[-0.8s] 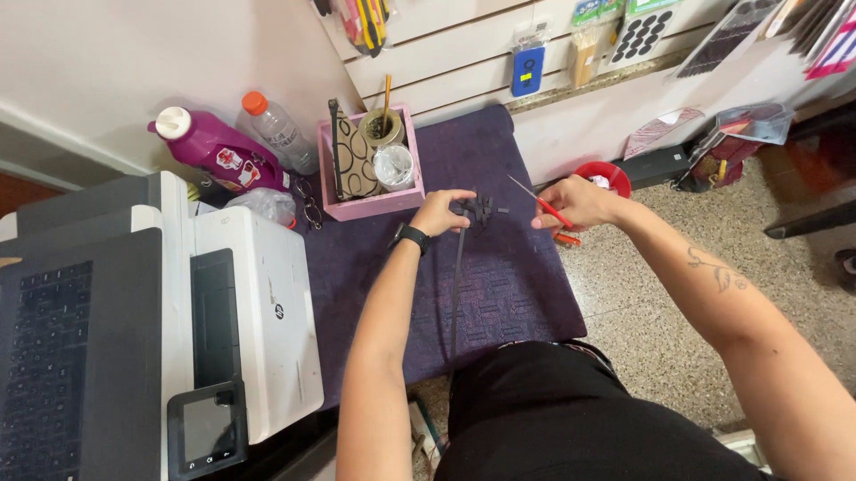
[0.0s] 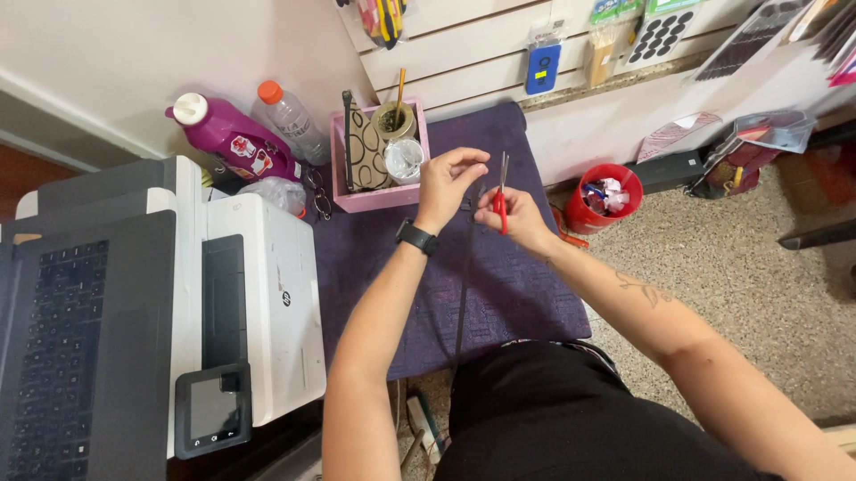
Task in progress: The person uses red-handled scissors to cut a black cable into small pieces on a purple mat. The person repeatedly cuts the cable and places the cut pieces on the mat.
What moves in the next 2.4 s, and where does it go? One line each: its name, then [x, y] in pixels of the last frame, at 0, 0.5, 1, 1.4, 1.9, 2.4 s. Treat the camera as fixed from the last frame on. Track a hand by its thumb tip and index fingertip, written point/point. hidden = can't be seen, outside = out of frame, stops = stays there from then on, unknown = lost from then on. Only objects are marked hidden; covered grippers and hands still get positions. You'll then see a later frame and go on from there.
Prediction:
red-handled scissors: [502, 198] [515, 199] [519, 194] [517, 186] [520, 188] [535, 191]
left hand: [486, 169]/[488, 157] [487, 181]/[484, 167] [483, 195]/[491, 149] [484, 198]/[497, 152] [485, 201]/[497, 158] [477, 205]/[485, 170]
right hand: [473, 217]/[478, 202] [492, 222]/[496, 211] [511, 223]/[514, 211] [511, 215]/[518, 204] [515, 218]/[520, 206] [528, 219]/[533, 210]

